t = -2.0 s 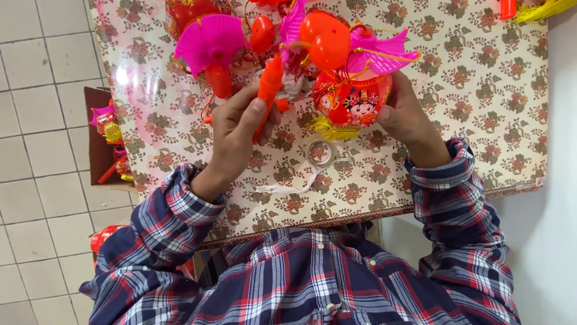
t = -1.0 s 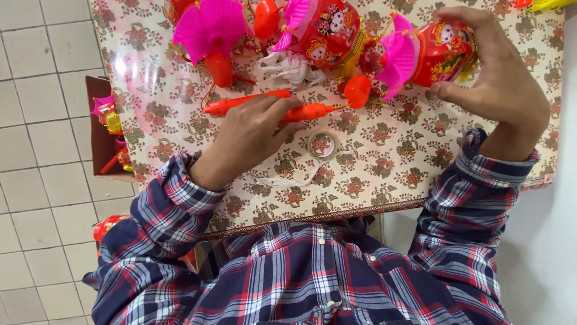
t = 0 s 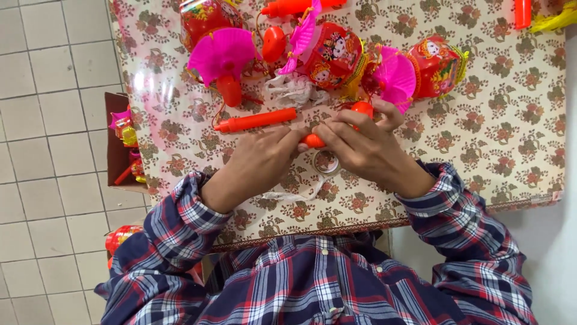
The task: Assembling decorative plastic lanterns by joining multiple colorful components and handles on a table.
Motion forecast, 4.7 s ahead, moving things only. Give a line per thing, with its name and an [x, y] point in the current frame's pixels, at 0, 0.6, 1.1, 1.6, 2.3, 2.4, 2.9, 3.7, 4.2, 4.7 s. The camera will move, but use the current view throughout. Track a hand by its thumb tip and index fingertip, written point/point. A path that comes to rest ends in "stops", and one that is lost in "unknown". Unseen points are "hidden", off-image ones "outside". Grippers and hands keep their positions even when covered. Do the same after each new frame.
orange handle tube: [290, 144] [286, 135] [283, 134] [289, 138] [288, 136] [288, 139] [288, 143] [295, 139] [286, 130] [291, 143]
orange handle cap: [320, 140] [322, 135] [320, 136] [322, 138] [322, 135] [320, 136] [322, 126] [325, 112] stops
blue and white battery: hidden hidden hidden hidden hidden hidden hidden [326, 132] [330, 162] [326, 163]
left hand: [308, 145]/[306, 131] [307, 140]/[307, 124] [310, 140]/[306, 124] [314, 145]/[306, 127] [310, 137]/[305, 127] [312, 144]/[308, 128] [306, 136]/[306, 141] [312, 143]/[308, 130] [304, 133]/[299, 121] [318, 141]/[322, 149]
right hand: [317, 140]/[322, 128] [315, 144]/[322, 122] [314, 143]/[319, 120] [312, 141]/[317, 122] [315, 136]/[319, 122] [316, 136]/[317, 122] [318, 136]/[314, 128] [330, 136]/[331, 123] [339, 156]/[325, 149] [324, 158]/[322, 145]

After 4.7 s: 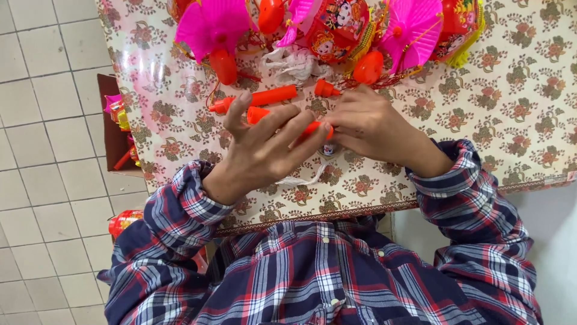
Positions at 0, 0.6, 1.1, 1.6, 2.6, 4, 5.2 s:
orange handle tube: [288, 124] [299, 118] [288, 91] [267, 90] [285, 101] [287, 126] [292, 110]
orange handle cap: [326, 88] [326, 88] [326, 88] [326, 88] [322, 90] [316, 121] [328, 104]
blue and white battery: hidden hidden [342, 97] [336, 142] [334, 149] stops
left hand: [318, 121]/[322, 130] [317, 115]/[322, 128] [295, 90]/[283, 76] [260, 106]/[277, 82] [297, 107]/[291, 93] [304, 126]/[307, 110] [306, 122]/[294, 96]
right hand: [325, 140]/[322, 126] [321, 142]/[324, 125] [344, 110]/[346, 85] [343, 140]/[337, 135] [324, 101]/[329, 83] [323, 117]/[319, 115] [332, 107]/[332, 98]

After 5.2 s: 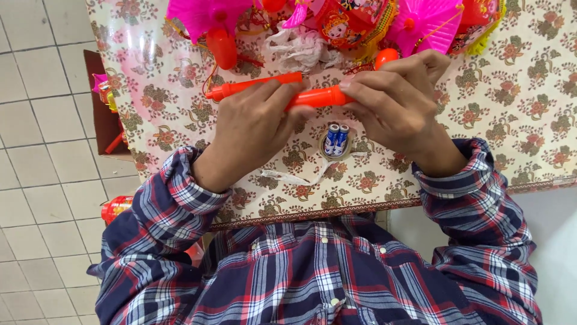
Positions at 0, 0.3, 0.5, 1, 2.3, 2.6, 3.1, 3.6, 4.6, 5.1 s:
red lantern with pink roof: [449, 22] [449, 22] [449, 22] [449, 22] [449, 22] [449, 22] [438, 31] [366, 78] [237, 54] [292, 72]
orange handle tube: [299, 99] [298, 99] [299, 99] [302, 99] [297, 106] [296, 112] [306, 102] [267, 99] [143, 26] [216, 53]
orange handle cap: [342, 95] [342, 96] [343, 95] [343, 96] [340, 103] [345, 111] [349, 106] [280, 84] [105, 27] [146, 41]
crumpled white cloth: [300, 51] [300, 51] [300, 51] [300, 51] [300, 51] [300, 51] [300, 51] [306, 54] [315, 60] [380, 66]
left hand: [316, 114]/[302, 83] [312, 107]/[296, 87] [310, 104]/[304, 83] [309, 103]/[309, 79] [320, 112]/[317, 88] [311, 110]/[317, 97] [315, 111]/[319, 76] [313, 147]/[246, 52] [189, 45]/[193, 19] [268, 74]/[232, 21]
right hand: [343, 98]/[344, 87] [340, 102]/[342, 86] [341, 101]/[343, 87] [340, 100]/[343, 88] [331, 112]/[335, 94] [332, 121]/[337, 102] [430, 72]/outside [356, 128]/[391, 30] [316, 75]/[317, 60] [390, 62]/[377, 40]

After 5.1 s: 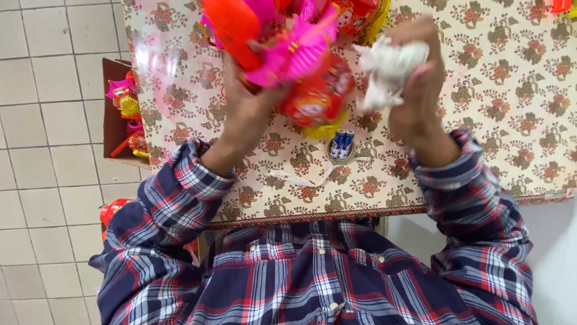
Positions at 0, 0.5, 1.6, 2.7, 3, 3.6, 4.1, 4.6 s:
red lantern with pink roof: [308, 77] [314, 79] [310, 79] [320, 92] [310, 76] [327, 81] [320, 79] [326, 67]
orange handle tube: [243, 56] [250, 78] [242, 77] [252, 79] [254, 79] [255, 67] [255, 56] [257, 67]
orange handle cap: [200, 33] [227, 48] hidden hidden hidden hidden [237, 24] hidden
crumpled white cloth: [388, 70] [362, 95] [359, 92] [370, 59] [367, 59] [362, 42] [368, 69] [384, 69]
left hand: [287, 77]/[259, 31] [312, 98]/[288, 68] [295, 89]/[261, 51] [315, 127]/[298, 93] [293, 104]/[277, 72] [314, 110]/[301, 67] [284, 76]/[261, 24] [321, 121]/[282, 47]
right hand: [396, 69]/[385, 52] [335, 96]/[343, 71] [351, 113]/[357, 95] [376, 90]/[358, 63] [359, 96]/[366, 45] [360, 80]/[340, 69] [365, 84]/[327, 87] [378, 95]/[361, 39]

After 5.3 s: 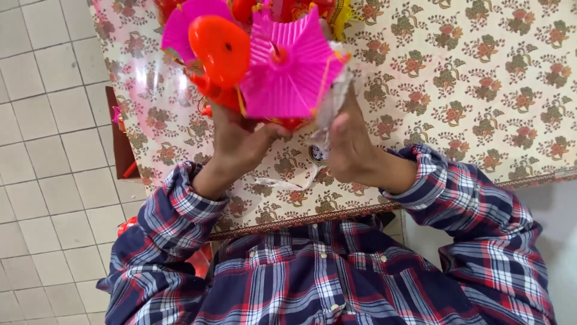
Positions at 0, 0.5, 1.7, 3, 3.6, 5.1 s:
red lantern with pink roof: [287, 72] [279, 81] [255, 67] [272, 75] [274, 68] [307, 110]
orange handle tube: [221, 95] [205, 81] [221, 113] [229, 117] [227, 117] [261, 140]
orange handle cap: hidden hidden [215, 121] [224, 133] [224, 125] [276, 166]
crumpled white cloth: [335, 95] [342, 63] [332, 62] [327, 72] [327, 74] [340, 59]
left hand: [291, 136]/[262, 77] [270, 131]/[251, 67] [251, 82]/[225, 103] [263, 95]/[234, 108] [271, 91]/[229, 105] [298, 134]/[278, 133]
right hand: [320, 117]/[302, 83] [328, 105]/[305, 99] [332, 87]/[319, 71] [326, 97]/[334, 74] [324, 98]/[335, 84] [331, 88]/[348, 70]

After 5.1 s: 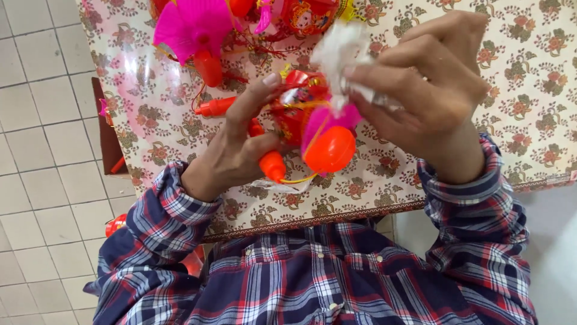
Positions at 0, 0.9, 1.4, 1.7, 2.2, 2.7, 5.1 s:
red lantern with pink roof: [308, 113] [328, 135] [325, 125] [294, 82] [285, 68] [281, 71] outside
orange handle tube: [260, 143] [261, 145] [263, 122] [248, 123] [237, 113] [225, 112] outside
orange handle cap: [275, 170] [262, 154] [259, 117] [246, 126] [232, 120] [212, 111] hidden
crumpled white cloth: [346, 61] [362, 79] [382, 79] [314, 113] [313, 114] [323, 79] hidden
left hand: [298, 136]/[279, 136] [297, 146]/[278, 134] [309, 149]/[278, 100] [292, 115]/[251, 112] [279, 108]/[244, 92] [279, 119]/[223, 82] outside
right hand: [336, 92]/[354, 74] [357, 102]/[369, 87] [394, 103]/[402, 81] [304, 132]/[308, 124] [329, 123]/[329, 121] [327, 100]/[339, 88] unknown

